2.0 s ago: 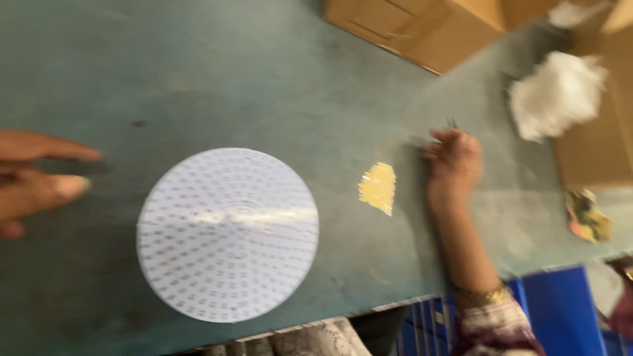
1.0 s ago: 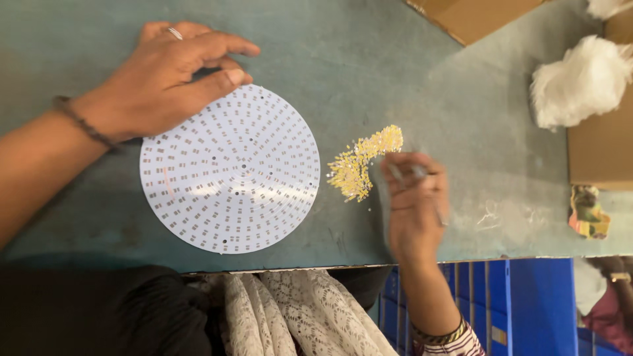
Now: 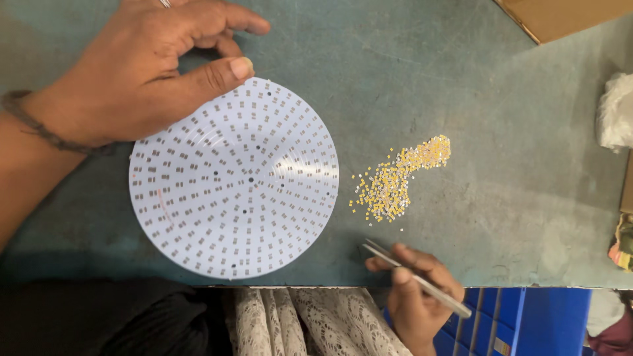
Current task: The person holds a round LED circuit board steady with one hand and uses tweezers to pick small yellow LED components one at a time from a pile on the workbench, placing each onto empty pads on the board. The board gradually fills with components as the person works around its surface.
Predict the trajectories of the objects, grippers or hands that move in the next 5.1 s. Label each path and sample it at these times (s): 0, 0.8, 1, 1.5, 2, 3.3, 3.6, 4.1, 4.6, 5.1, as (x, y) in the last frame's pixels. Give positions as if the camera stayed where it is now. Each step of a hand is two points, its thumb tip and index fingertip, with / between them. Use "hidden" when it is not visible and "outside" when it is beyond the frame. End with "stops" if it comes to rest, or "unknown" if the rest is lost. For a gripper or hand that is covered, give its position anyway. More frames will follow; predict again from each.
metal tweezers: (417, 278) (390, 261) (391, 262) (403, 259) (352, 251) (391, 251) (393, 252) (340, 266) (399, 245) (389, 248)
round white LED circuit board: (236, 178) (233, 197) (233, 197) (237, 204) (251, 222) (243, 225) stops
small yellow LED chip: hidden (351, 210) (351, 210) (357, 210) (289, 215) (264, 231) stops
small yellow LED chip: hidden hidden hidden hidden hidden (350, 203) (348, 208) (278, 231) (274, 235) (274, 235)
left hand: (245, 77)/(243, 46) (247, 81)/(225, 81) (244, 81)/(227, 81) (266, 104)/(280, 52) (289, 130)/(311, 68) (259, 154)/(287, 93) (264, 155)/(290, 93) (276, 146)/(300, 84) (261, 151)/(291, 89) (267, 147)/(290, 89)
right hand: (398, 265)/(398, 250) (374, 241)/(383, 243) (374, 242)/(382, 241) (383, 237)/(388, 237) (325, 237)/(340, 237) (370, 234)/(381, 227) (370, 234)/(381, 231) (313, 256)/(326, 250) (379, 225)/(388, 222) (363, 229)/(373, 230)

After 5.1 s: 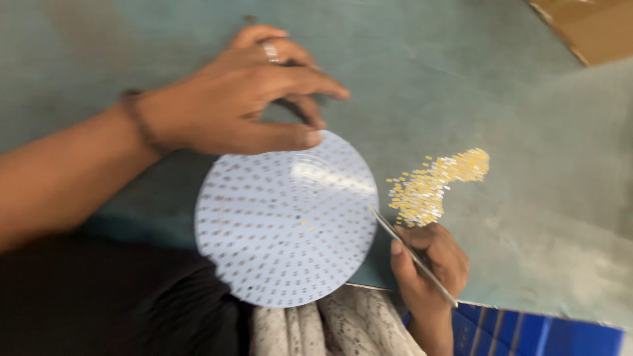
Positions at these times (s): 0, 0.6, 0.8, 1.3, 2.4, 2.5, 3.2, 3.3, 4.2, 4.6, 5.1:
metal tweezers: (415, 257) (342, 264) (340, 261) (416, 244) (373, 228) (372, 224) (455, 232) (453, 243) (430, 229) (345, 247) (335, 252)
small yellow LED chip: (373, 208) (301, 206) stops
small yellow LED chip: hidden hidden hidden hidden hidden hidden hidden hidden (405, 180) (301, 195) (296, 196)
left hand: (313, 147)/(338, 95) (325, 139)/(349, 95) (325, 139)/(348, 92) (310, 150)/(337, 96) (332, 139)/(359, 93) (332, 139)/(358, 93) (320, 146)/(349, 97) (313, 149)/(344, 98) (308, 152)/(337, 98) (324, 141)/(350, 95) (324, 144)/(350, 96)
right hand: (391, 236)/(401, 238) (324, 239)/(334, 242) (321, 237)/(334, 240) (400, 219)/(408, 219) (352, 235)/(353, 217) (350, 233)/(351, 216) (432, 209)/(435, 209) (435, 213)/(436, 212) (416, 207)/(421, 205) (327, 225)/(341, 228) (318, 230)/(330, 227)

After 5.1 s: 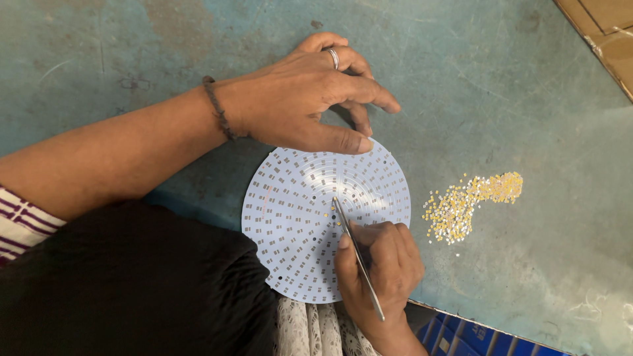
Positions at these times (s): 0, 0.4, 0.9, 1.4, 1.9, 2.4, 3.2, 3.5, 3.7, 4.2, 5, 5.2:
metal tweezers: (359, 259) (365, 271) (357, 268) (454, 253) (445, 249) (408, 286) (486, 276) (443, 295) (440, 293) (433, 285) (443, 287) (413, 293)
small yellow LED chip: hidden hidden hidden hidden (434, 195) (364, 240) (350, 241) stops
small yellow LED chip: hidden hidden hidden hidden hidden hidden hidden hidden hidden (399, 230) (406, 234) (364, 250)
left hand: (364, 152)/(394, 109) (364, 152)/(393, 109) (366, 152)/(393, 110) (344, 159)/(379, 110) (344, 161)/(374, 114) (358, 151)/(388, 107) (348, 153)/(382, 108) (342, 157)/(376, 107) (342, 155)/(374, 108) (341, 156)/(371, 108) (350, 155)/(380, 107) (353, 150)/(378, 106)
right hand: (344, 235)/(356, 234) (349, 245)/(363, 251) (343, 240)/(358, 247) (441, 227)/(447, 230) (434, 228)/(441, 228) (386, 264)/(403, 269) (473, 249)/(477, 250) (430, 269)/(437, 271) (426, 267)/(432, 270) (417, 264)/(428, 264) (424, 268)/(431, 264) (391, 278)/(403, 276)

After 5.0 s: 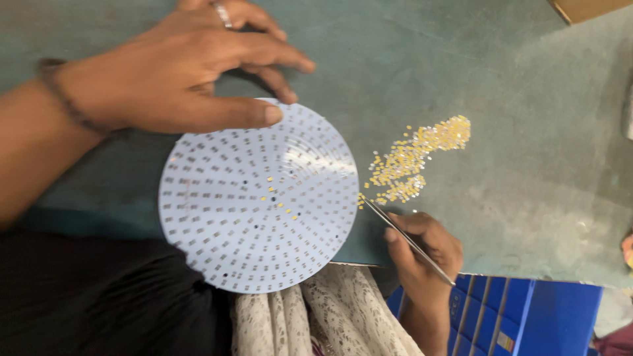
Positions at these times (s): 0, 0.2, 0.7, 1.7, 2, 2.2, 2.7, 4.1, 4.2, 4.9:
metal tweezers: (409, 241) (380, 253) (380, 256) (406, 232) (409, 230) (414, 230) (377, 232) (411, 223) (416, 222) (375, 226)
small yellow LED chip: (364, 198) (320, 223) (302, 223) stops
small yellow LED chip: hidden hidden hidden (363, 186) (366, 185) (368, 184) (313, 208) (309, 213) stops
small yellow LED chip: hidden hidden hidden hidden hidden hidden hidden hidden (368, 184) (302, 206)
left hand: (278, 124)/(306, 66) (280, 118)/(304, 64) (280, 119)/(309, 62) (271, 126)/(299, 68) (275, 125)/(303, 66) (277, 124)/(306, 64) (289, 116)/(313, 62) (277, 125)/(305, 67) (276, 125)/(305, 66) (290, 123)/(315, 68)
right hand: (389, 227)/(396, 221) (357, 243)/(368, 239) (355, 239)/(367, 237) (388, 217)/(395, 209) (390, 215)/(399, 208) (396, 216)/(402, 210) (351, 230)/(362, 220) (392, 211)/(401, 204) (395, 209)/(403, 203) (351, 224)/(362, 217)

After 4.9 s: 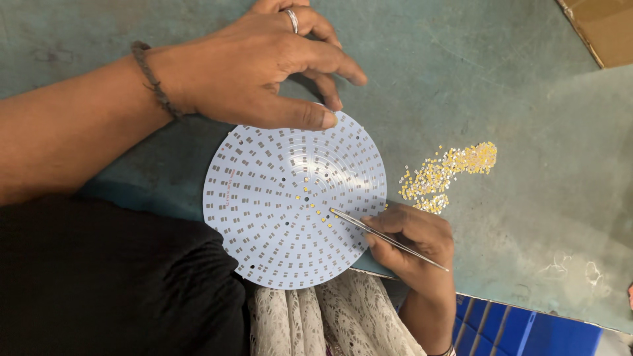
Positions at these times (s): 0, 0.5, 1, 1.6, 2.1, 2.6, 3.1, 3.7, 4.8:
metal tweezers: (390, 239) (434, 248) (423, 245) (423, 245) (428, 246) (430, 250) (404, 237) (433, 251) (426, 249)
small yellow LED chip: hidden hidden hidden hidden (382, 207) (382, 211) (345, 212) stops
left hand: (327, 129)/(357, 80) (323, 130)/(355, 82) (314, 132)/(346, 78) (315, 131)/(347, 77) (316, 131)/(348, 78) (317, 127)/(350, 77) (323, 126)/(352, 78) (315, 126)/(346, 78) (316, 127)/(347, 76)
right hand: (366, 234)/(378, 229) (413, 232)/(421, 231) (400, 234)/(412, 228) (401, 233)/(412, 226) (406, 235)/(417, 229) (406, 236)/(415, 233) (381, 235)/(389, 229) (410, 239)/(419, 233) (397, 239)/(407, 232)

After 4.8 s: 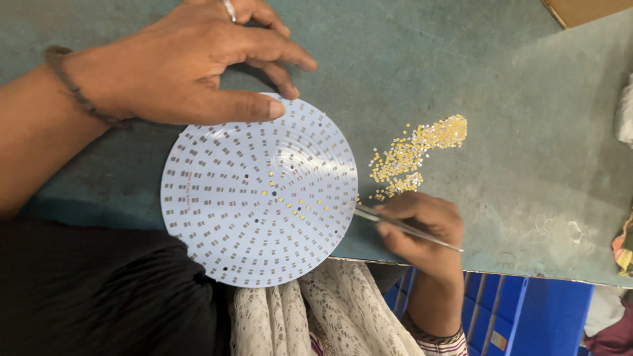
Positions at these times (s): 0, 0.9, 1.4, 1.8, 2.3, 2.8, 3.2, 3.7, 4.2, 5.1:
metal tweezers: (408, 228) (415, 228) (415, 231) (405, 226) (424, 224) (414, 222) (415, 225) (408, 226) (413, 230) (395, 228)
small yellow LED chip: hidden hidden (361, 203) (344, 206) stops
right hand: (379, 222)/(389, 214) (392, 222)/(401, 219) (393, 224)/(405, 221) (380, 223)/(388, 217) (396, 218)/(405, 212) (389, 217)/(397, 210) (389, 218)/(397, 214) (383, 226)/(390, 219) (391, 227)/(401, 218) (372, 227)/(380, 219)

